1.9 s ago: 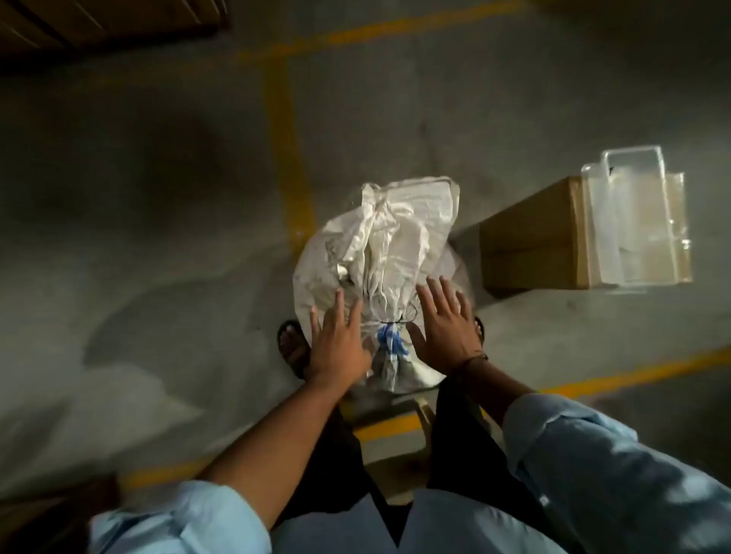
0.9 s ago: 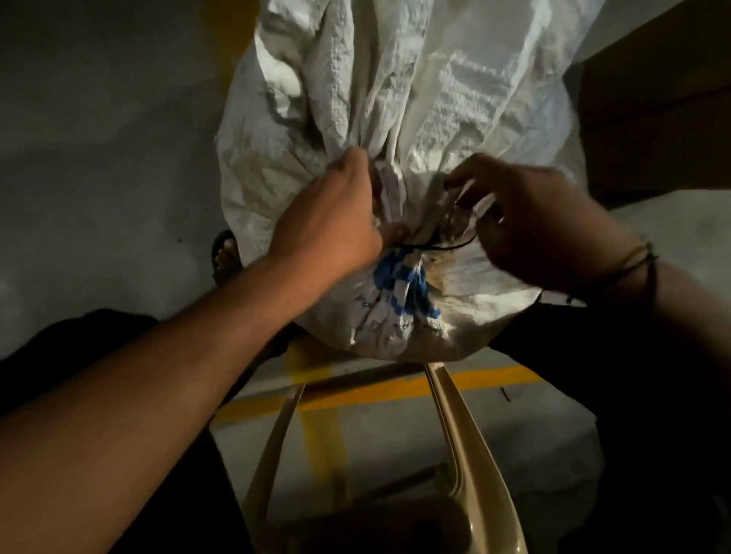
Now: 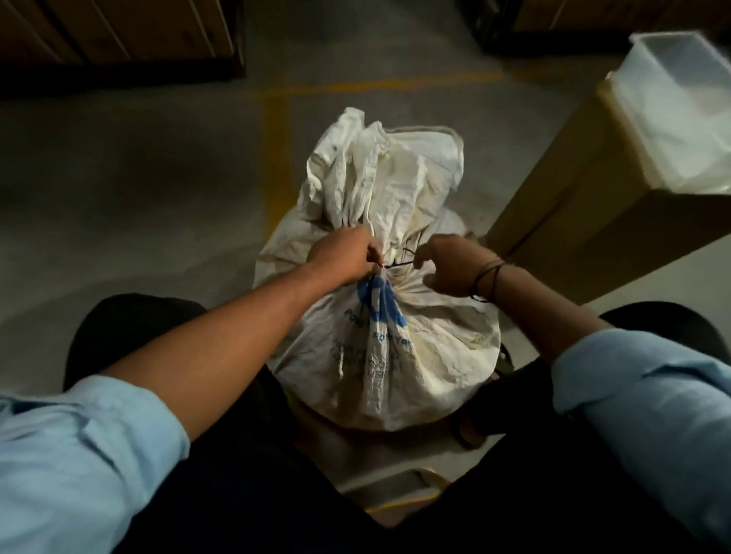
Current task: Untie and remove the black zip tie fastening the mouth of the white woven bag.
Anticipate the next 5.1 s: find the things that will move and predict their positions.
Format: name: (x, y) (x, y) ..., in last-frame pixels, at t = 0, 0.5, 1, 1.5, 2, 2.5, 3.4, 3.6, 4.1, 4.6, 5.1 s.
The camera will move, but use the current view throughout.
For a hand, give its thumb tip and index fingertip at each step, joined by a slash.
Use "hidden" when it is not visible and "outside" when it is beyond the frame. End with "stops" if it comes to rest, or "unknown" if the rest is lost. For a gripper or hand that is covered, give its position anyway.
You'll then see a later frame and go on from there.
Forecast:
black zip tie: (399, 264) (393, 265) (389, 263) (393, 265) (389, 263) (381, 267) (384, 269) (384, 271) (379, 271) (380, 263) (378, 265)
left hand: (381, 272)/(385, 264) (354, 264)/(380, 260) (369, 261)/(379, 262) (361, 267)/(352, 264) (359, 265)/(354, 265) (354, 265)/(354, 267) (382, 265)/(350, 266) (383, 265)/(352, 264) (365, 263)/(353, 264) (369, 268)/(370, 260) (365, 264)/(362, 267)
right hand: (427, 276)/(413, 267) (404, 271)/(392, 260) (403, 258)/(409, 263) (438, 259)/(445, 254) (418, 264)/(429, 269) (400, 264)/(406, 269) (392, 269)/(391, 268) (393, 270)/(389, 270) (388, 265)/(387, 267) (392, 254)/(400, 261) (387, 252)/(389, 256)

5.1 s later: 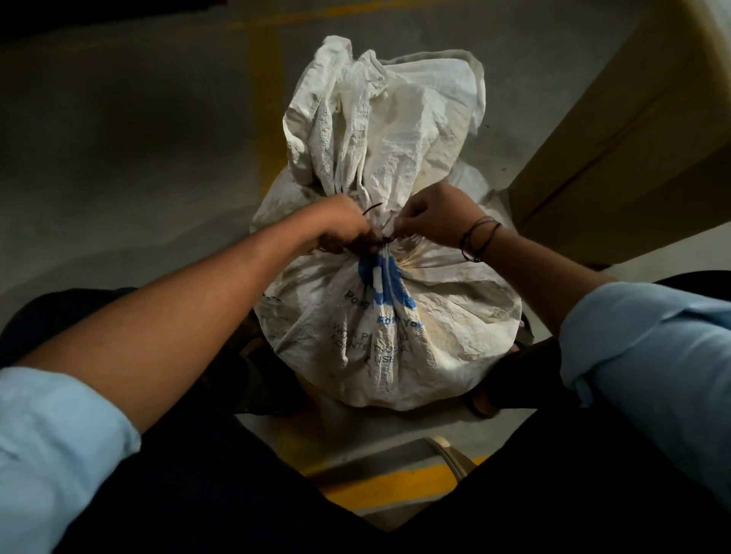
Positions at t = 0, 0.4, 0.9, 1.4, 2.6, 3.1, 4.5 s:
black zip tie: (386, 239) (382, 242) (381, 245) (381, 245) (388, 244) (393, 242) (377, 254)
left hand: (370, 237)/(368, 240) (361, 244)/(367, 252) (364, 249)/(363, 258) (358, 245)/(358, 251) (369, 251)/(361, 247) (391, 245)/(363, 244) (376, 251)/(350, 254)
right hand: (396, 222)/(399, 227) (394, 246)/(395, 238) (393, 243)/(396, 240) (396, 248)/(396, 241) (402, 243)/(402, 238) (399, 247)/(400, 242) (384, 268)/(377, 259)

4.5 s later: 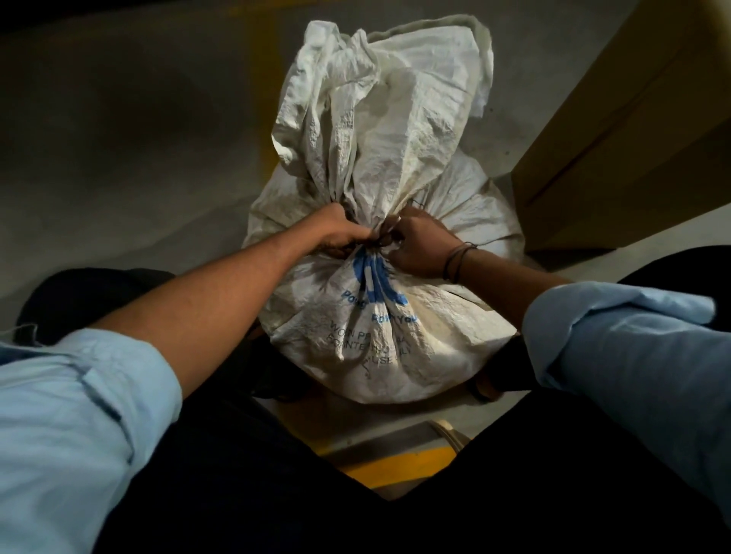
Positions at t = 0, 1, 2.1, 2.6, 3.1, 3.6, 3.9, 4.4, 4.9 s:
black zip tie: (378, 238) (383, 237) (380, 237) (380, 236) (370, 213) (374, 222) (375, 225) (376, 230) (383, 235)
white woven bag: (382, 233) (383, 232) (381, 232) (382, 230) (377, 216) (380, 223) (381, 226) stops
left hand: (377, 234)/(351, 238) (377, 236)/(351, 234) (396, 224)/(351, 240) (375, 226)/(348, 234) (368, 223)/(354, 223) (369, 230)/(351, 231) (373, 229)/(352, 229) (372, 232)/(347, 221) (376, 234)/(354, 226)
right hand: (385, 251)/(378, 242) (401, 240)/(390, 234) (385, 246)/(382, 238) (385, 251)/(386, 243) (377, 221)/(376, 224) (382, 234)/(382, 235) (380, 232)/(378, 230) (380, 232)/(378, 229) (394, 240)/(388, 236)

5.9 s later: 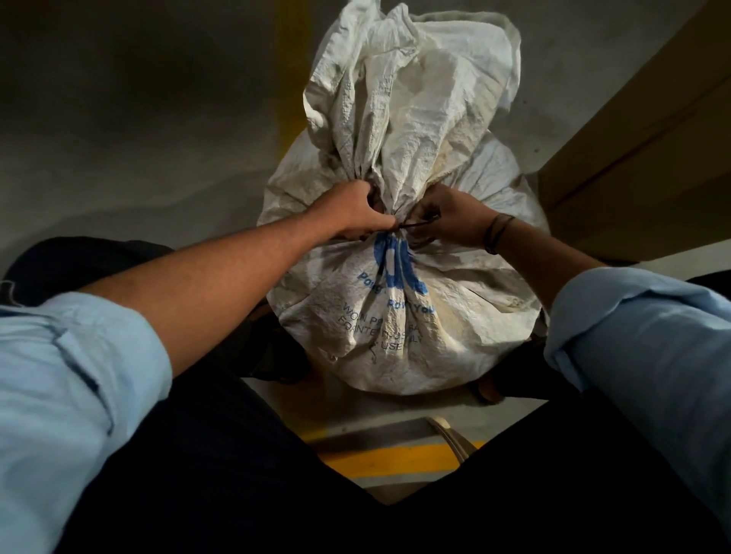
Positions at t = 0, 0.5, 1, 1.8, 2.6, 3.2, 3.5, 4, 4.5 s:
black zip tie: (405, 225) (404, 225) (406, 226) (405, 225) (404, 222) (396, 221) (407, 221) (420, 176) (498, 129)
left hand: (394, 222)/(371, 211) (396, 222)/(370, 212) (397, 223)/(370, 212) (399, 222)/(371, 212) (393, 221)/(374, 211) (391, 215)/(384, 210) (404, 214)/(410, 205) (410, 174)/(415, 170) (485, 29)/(474, 40)
right hand: (410, 235)/(413, 234) (409, 228)/(415, 229) (411, 235)/(413, 230) (409, 236)/(413, 229) (414, 220)/(415, 222) (397, 221)/(417, 232) (416, 210)/(429, 228) (440, 206)/(429, 187) (485, 90)/(471, 107)

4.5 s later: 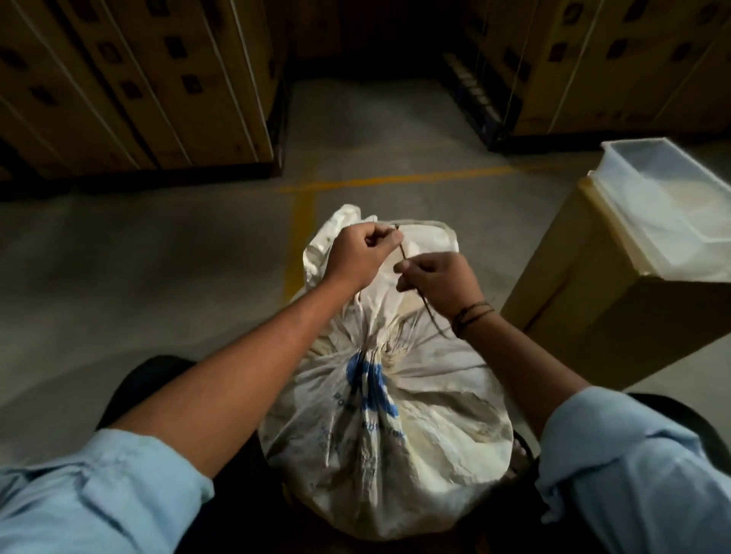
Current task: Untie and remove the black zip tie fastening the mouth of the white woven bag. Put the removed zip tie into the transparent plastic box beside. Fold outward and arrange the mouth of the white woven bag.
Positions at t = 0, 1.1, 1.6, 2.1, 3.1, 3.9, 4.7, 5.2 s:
black zip tie: (416, 286) (728, 180) (701, 205) hidden hidden hidden hidden hidden
left hand: (399, 234)/(396, 238) (690, 134)/(673, 136) (652, 170)/(648, 167) (589, 214)/(610, 201) (311, 235)/(296, 216) (324, 255)/(318, 245) (353, 250)/(356, 247) (395, 246)/(385, 237)
right hand: (404, 264)/(398, 273) outside (717, 223)/(712, 223) (655, 220)/(661, 209) (354, 250)/(354, 249) (336, 236)/(335, 229) (402, 281)/(401, 250) (413, 271)/(421, 255)

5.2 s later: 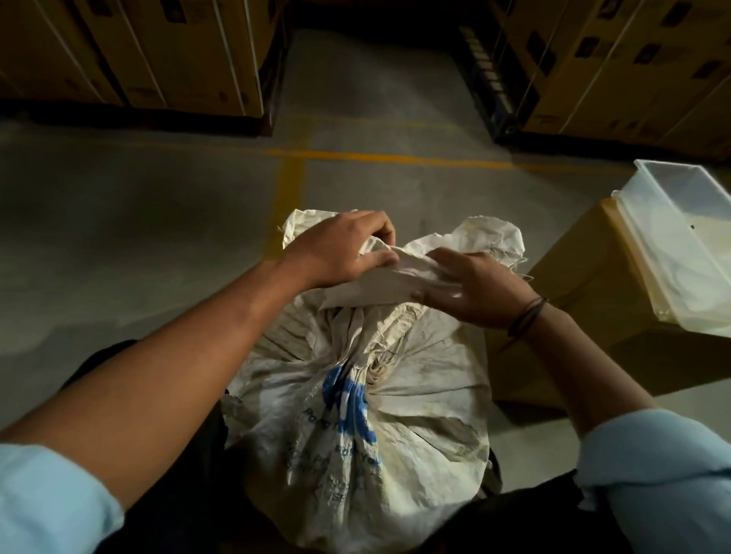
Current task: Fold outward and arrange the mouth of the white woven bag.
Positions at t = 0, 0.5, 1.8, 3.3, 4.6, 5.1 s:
left hand: (399, 258)/(388, 245) (357, 197)/(344, 200) (337, 252)/(358, 238) (372, 258)/(383, 206) (366, 326)/(350, 290) (336, 291)/(357, 258)
right hand: (416, 291)/(426, 269) (449, 258)/(466, 257) (379, 270)/(390, 251) (385, 256)/(396, 227) (367, 314)/(359, 266) (389, 303)/(389, 259)

